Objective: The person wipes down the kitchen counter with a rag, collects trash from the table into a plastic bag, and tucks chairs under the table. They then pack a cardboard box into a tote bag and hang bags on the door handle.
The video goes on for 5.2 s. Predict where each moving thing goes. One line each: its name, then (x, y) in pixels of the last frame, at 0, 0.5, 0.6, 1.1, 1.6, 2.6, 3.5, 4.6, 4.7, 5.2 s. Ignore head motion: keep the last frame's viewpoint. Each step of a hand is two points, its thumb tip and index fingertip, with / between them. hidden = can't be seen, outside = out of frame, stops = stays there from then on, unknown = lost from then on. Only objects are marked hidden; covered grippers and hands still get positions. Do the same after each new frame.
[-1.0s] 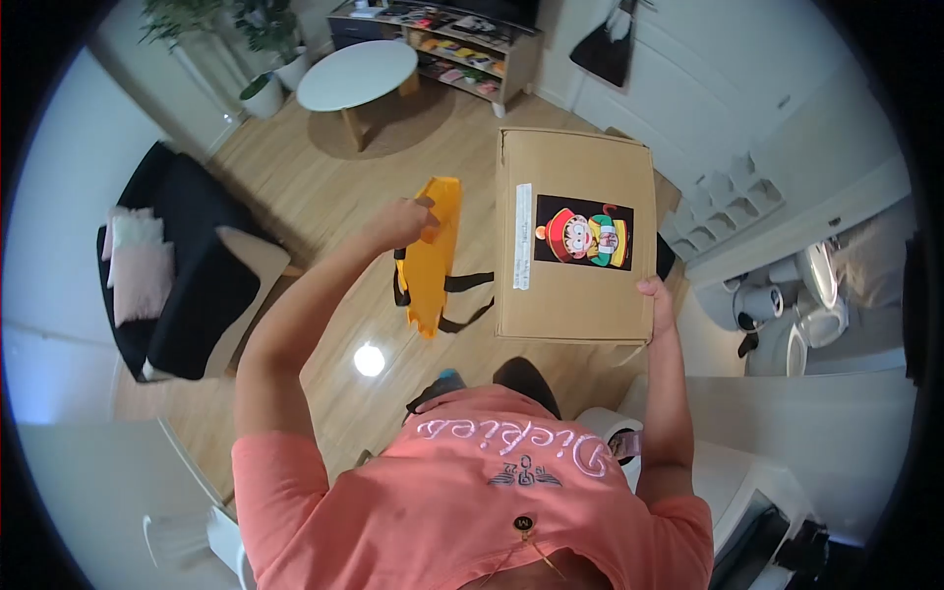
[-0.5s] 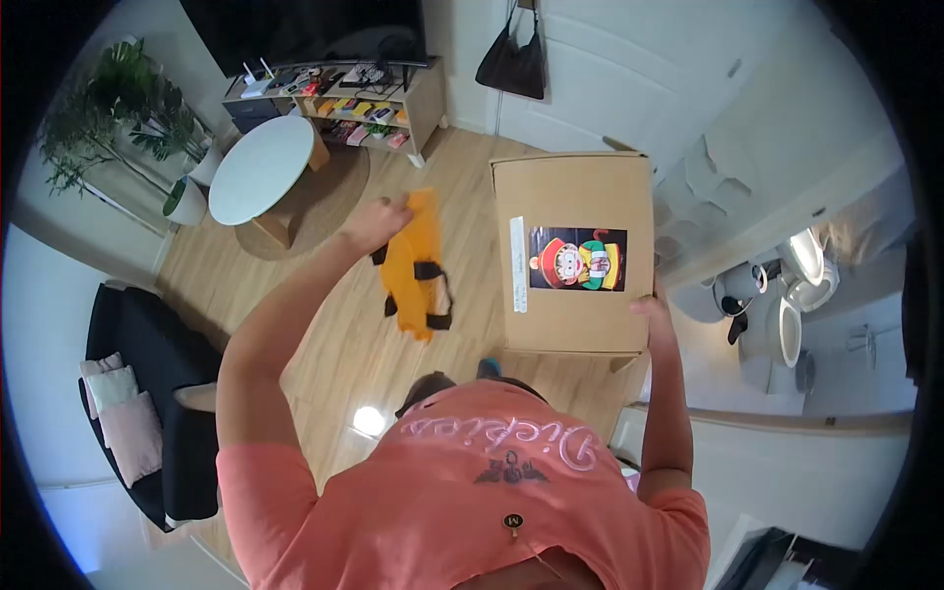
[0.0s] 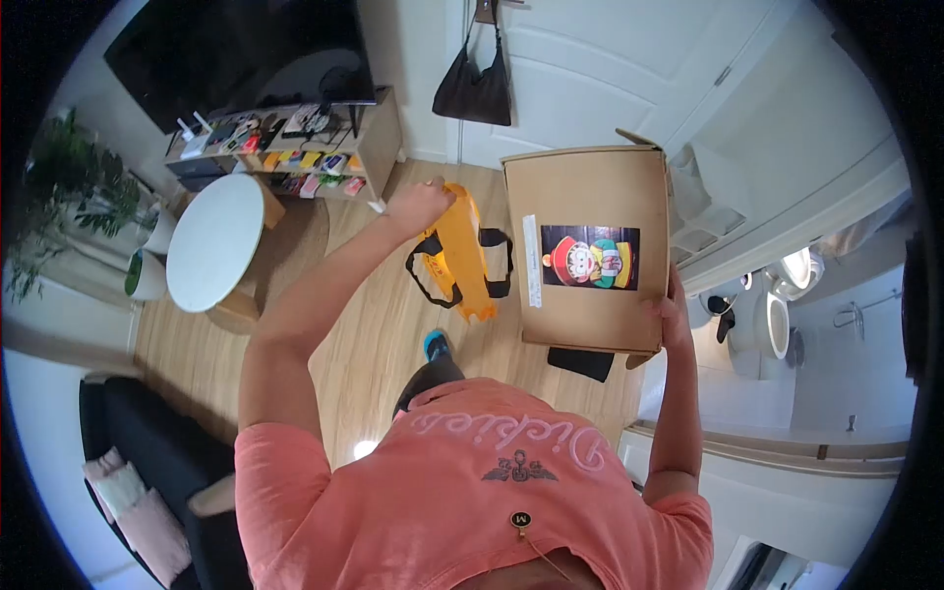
cardboard box with cartoon sticker: (587, 251) (588, 249) (590, 250) (600, 196) (624, 148) (565, 97) (526, 45) (537, 21) (525, 26) (489, 42)
yellow tote bag with black handles: (459, 257) (489, 217) (492, 209) (517, 114) (534, 108) (532, 126) (510, 49) (538, 25) (527, 30) (490, 47)
left hand: (434, 205)/(444, 195) (492, 184)/(509, 166) (497, 178)/(512, 160) (552, 150)/(565, 132) (581, 124)/(580, 110) (518, 104)/(523, 96) (503, 33)/(503, 31) (500, 17)/(497, 10) (494, 21)/(488, 15) (463, 48)/(457, 44)
right hand: (653, 304)/(652, 257) (637, 304)/(653, 256) (637, 302)/(653, 255) (616, 218)/(627, 178) (639, 166)/(652, 128) (598, 107)/(602, 81) (511, 82)/(524, 71) outside (567, 6)/(569, 3) (558, 10)/(555, 11)

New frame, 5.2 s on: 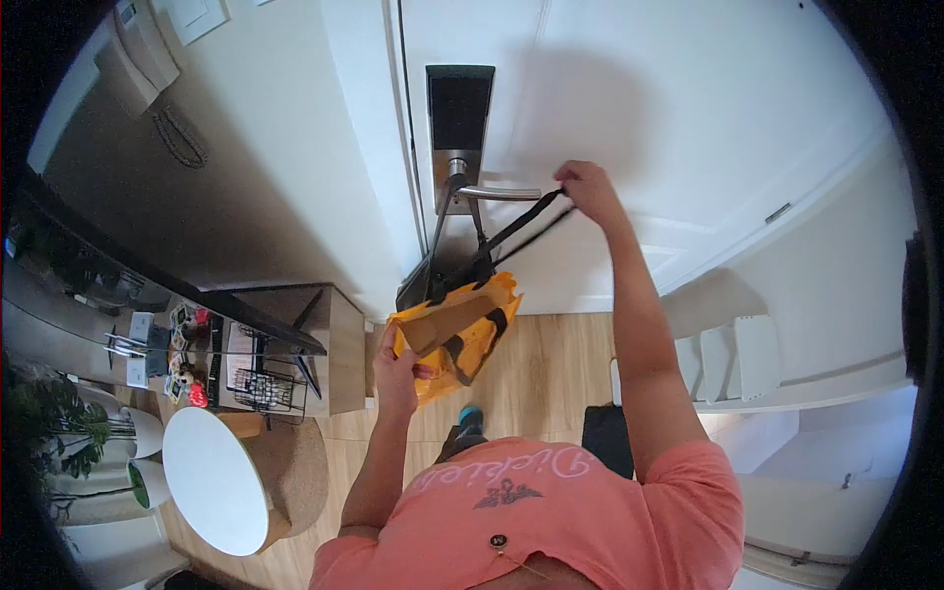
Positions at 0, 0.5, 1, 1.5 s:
left hand: (412, 353)/(398, 321) (424, 335)/(412, 298) (420, 319)/(399, 288) (431, 323)/(410, 297)
right hand: (556, 183)/(549, 180) (542, 337)/(539, 278) (480, 386)/(481, 366) (531, 160)/(534, 150)

